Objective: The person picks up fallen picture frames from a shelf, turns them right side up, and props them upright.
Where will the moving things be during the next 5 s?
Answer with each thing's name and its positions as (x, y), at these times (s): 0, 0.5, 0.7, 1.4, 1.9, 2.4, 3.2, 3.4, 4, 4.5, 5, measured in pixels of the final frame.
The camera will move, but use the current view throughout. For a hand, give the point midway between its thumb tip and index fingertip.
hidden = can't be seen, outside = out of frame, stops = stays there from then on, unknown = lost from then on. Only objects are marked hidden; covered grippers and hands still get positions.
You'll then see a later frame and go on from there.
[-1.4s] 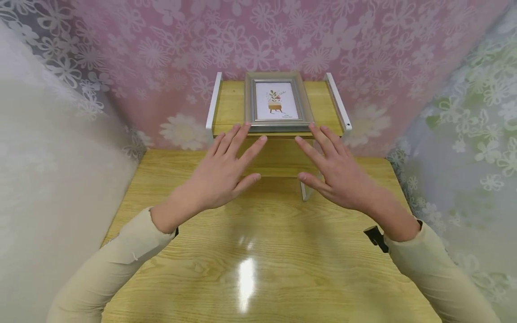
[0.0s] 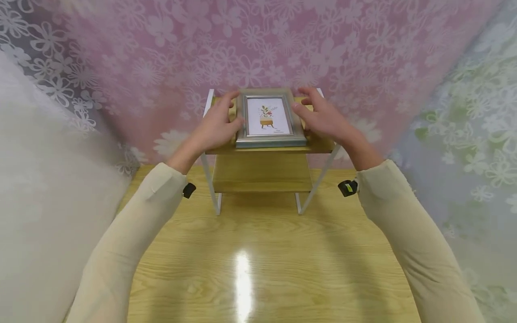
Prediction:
silver picture frame with plant print: (268, 117) (269, 119) (268, 120) (267, 119) (266, 110) (267, 103) (271, 96) (270, 95) (270, 92) stops
left hand: (247, 105) (247, 110) (248, 112) (249, 118) (247, 111) (247, 114) (247, 113) (247, 113) (242, 109) stops
right hand: (300, 97) (298, 103) (299, 104) (296, 108) (300, 104) (306, 98) (308, 102) stops

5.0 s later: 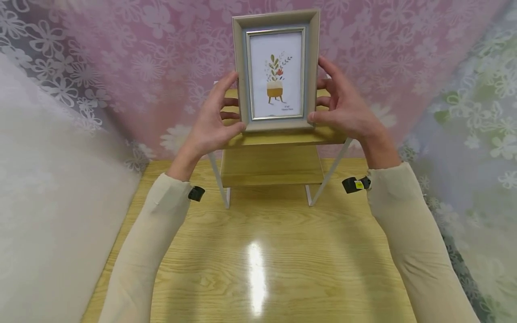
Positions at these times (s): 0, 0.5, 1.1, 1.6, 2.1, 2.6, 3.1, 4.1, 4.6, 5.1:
left hand: (248, 99) (247, 101) (246, 100) (247, 101) (247, 100) (249, 102) (248, 101) (251, 105) (256, 109) (255, 109)

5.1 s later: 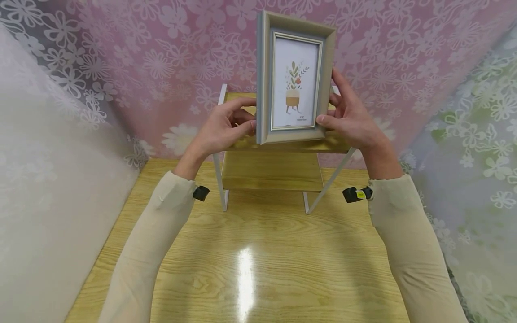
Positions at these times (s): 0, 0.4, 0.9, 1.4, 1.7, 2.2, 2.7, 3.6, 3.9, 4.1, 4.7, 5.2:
left hand: (265, 114) (263, 114) (263, 113) (261, 113) (259, 111) (258, 114) (256, 113) (259, 102) (259, 103) (259, 103) (260, 105) (256, 107)
right hand: (325, 93) (326, 93) (327, 93) (328, 96) (329, 96) (329, 95) (331, 93) stops

